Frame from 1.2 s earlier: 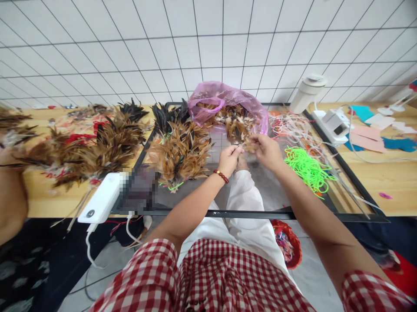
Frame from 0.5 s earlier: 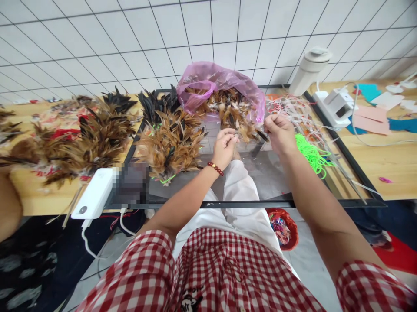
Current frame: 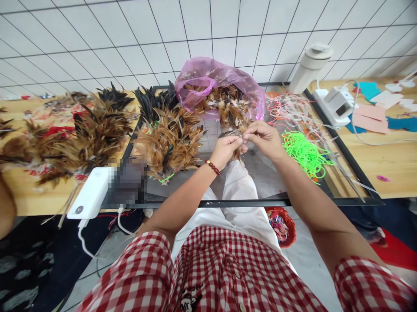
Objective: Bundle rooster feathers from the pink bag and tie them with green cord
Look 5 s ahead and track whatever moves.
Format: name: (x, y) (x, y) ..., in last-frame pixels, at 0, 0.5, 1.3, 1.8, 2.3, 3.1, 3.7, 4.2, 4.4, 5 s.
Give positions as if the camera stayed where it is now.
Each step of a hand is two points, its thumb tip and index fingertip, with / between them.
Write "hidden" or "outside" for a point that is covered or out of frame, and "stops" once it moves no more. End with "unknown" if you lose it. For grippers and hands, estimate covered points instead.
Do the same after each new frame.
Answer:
small bunch of brown feathers: (240, 146) (238, 146) (229, 143) (237, 144) (228, 146) (223, 144) (224, 142) (225, 147) stops
long brown rooster feather: hidden hidden hidden (247, 149) (249, 150) (282, 116) (263, 141) (262, 146) (262, 146) hidden
left hand: (247, 136)/(245, 143) (247, 138)/(243, 146) (228, 130)/(228, 135) (243, 132)/(238, 144) (232, 132)/(231, 138) (220, 131)/(223, 134) (222, 129)/(224, 135) stops
right hand: (243, 136)/(244, 138) (241, 134)/(241, 136) (235, 143)/(237, 147) (242, 129)/(241, 131) (257, 131)/(256, 134) (300, 98)/(299, 110) (259, 134)/(262, 136) (260, 125)/(262, 116) (256, 129)/(251, 128) (251, 150)/(247, 153)

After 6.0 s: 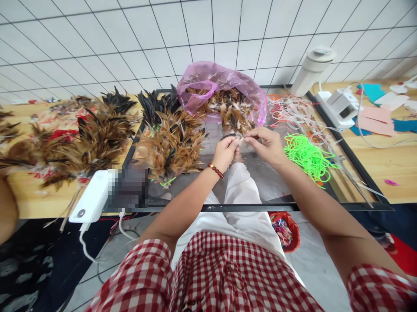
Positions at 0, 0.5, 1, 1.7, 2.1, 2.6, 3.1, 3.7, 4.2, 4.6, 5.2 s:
small bunch of brown feathers: (239, 140) (241, 143) (241, 142) (242, 144) (243, 142) (243, 142) (242, 142) (244, 145) (244, 151) (239, 145) (239, 143)
left hand: (242, 138)/(240, 146) (250, 139)/(245, 149) (251, 139)/(245, 148) (250, 141)/(246, 151) (249, 139)/(246, 147) (249, 140)/(247, 148) (251, 140)/(245, 150) (252, 143)/(247, 151) (252, 140)/(248, 150) (245, 134)/(242, 143) (246, 135)/(243, 143)
right hand: (244, 139)/(244, 139) (245, 139)/(243, 136) (245, 140)/(240, 135) (245, 138)/(246, 141) (247, 137)/(244, 136) (245, 138)/(245, 136) (245, 142)/(241, 137) (246, 142)/(246, 141) (246, 138)/(247, 142) (246, 142)/(236, 132) (246, 140)/(238, 129)

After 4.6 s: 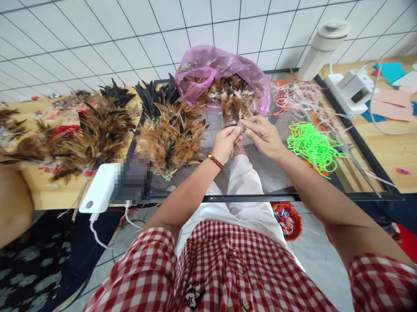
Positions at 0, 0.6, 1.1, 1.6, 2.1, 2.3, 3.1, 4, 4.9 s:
small bunch of brown feathers: (240, 135) (240, 133) (245, 140) (238, 135) (205, 120) (208, 121) (232, 126) (232, 121) (239, 126)
left hand: (246, 123)/(243, 133) (247, 124)/(244, 133) (254, 131)/(251, 140) (239, 116)/(238, 123) (203, 107)/(210, 117) (208, 110)/(213, 120) (236, 120)/(235, 125) (233, 115)/(231, 125) (242, 126)/(240, 133)
right hand: (247, 132)/(237, 122) (247, 130)/(239, 119) (247, 130)/(249, 134) (239, 133)/(238, 134) (239, 135)/(235, 137) (235, 133)/(233, 136) (232, 127)/(234, 129) (237, 119)/(240, 123) (236, 118)/(244, 118)

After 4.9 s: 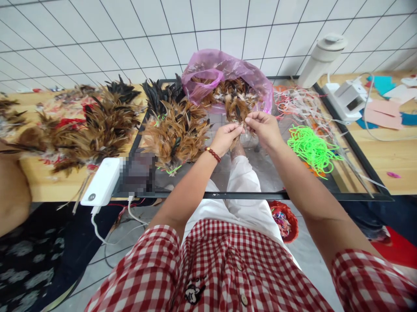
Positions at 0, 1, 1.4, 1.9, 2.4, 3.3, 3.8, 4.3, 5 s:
small bunch of brown feathers: (242, 127) (233, 129) (235, 126) (238, 120) (240, 122) (225, 115) (213, 119) (226, 119) (225, 123)
left hand: (246, 126)/(243, 133) (236, 118)/(235, 123) (238, 116)/(238, 123) (239, 116)/(237, 127) (246, 121)/(241, 131) (226, 110)/(228, 119) (211, 110)/(215, 118) (223, 114)/(228, 119) (224, 116)/(227, 125)
right hand: (241, 118)/(247, 119) (238, 119)/(242, 127) (233, 125)/(238, 133) (239, 120)/(243, 121) (238, 121)/(243, 126) (255, 109)/(255, 115) (236, 129)/(234, 130) (282, 118)/(275, 121) (262, 116)/(256, 117)

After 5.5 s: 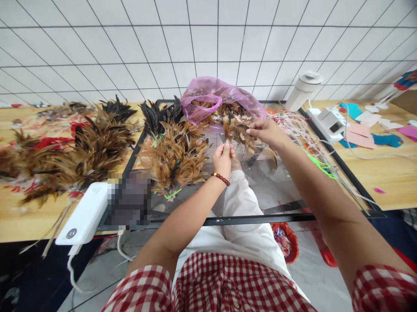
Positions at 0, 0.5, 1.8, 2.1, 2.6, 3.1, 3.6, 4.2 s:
small bunch of brown feathers: (228, 140) (227, 147) (227, 146) (227, 147) (226, 147) (226, 146) (226, 146) (228, 149)
right hand: (244, 131)/(248, 135) (268, 152)/(268, 152) (239, 135)/(242, 140) (263, 154)/(265, 156) (268, 154)/(268, 157) (273, 151)/(270, 150) (267, 138)/(267, 140) (274, 128)/(278, 125)

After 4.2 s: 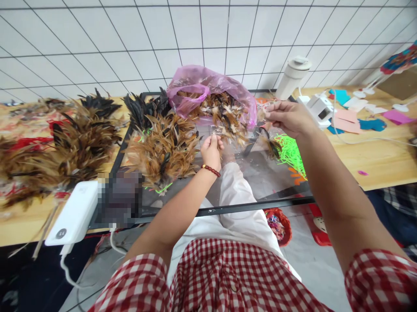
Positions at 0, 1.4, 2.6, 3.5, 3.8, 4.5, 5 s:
small bunch of brown feathers: (217, 140) (230, 142) (219, 141) (233, 140) (233, 143) (233, 144) (237, 151)
left hand: (217, 129)/(218, 139) (232, 134)/(231, 136) (216, 132)/(218, 136) (238, 139)/(236, 146) (237, 137)/(234, 145) (239, 138)/(236, 146) (247, 146)/(241, 154)
right hand: (261, 117)/(266, 114) (229, 140)/(241, 134) (240, 144)/(234, 148) (240, 138)/(231, 131) (238, 140)/(229, 133) (236, 143)/(236, 134) (240, 150)/(241, 147)

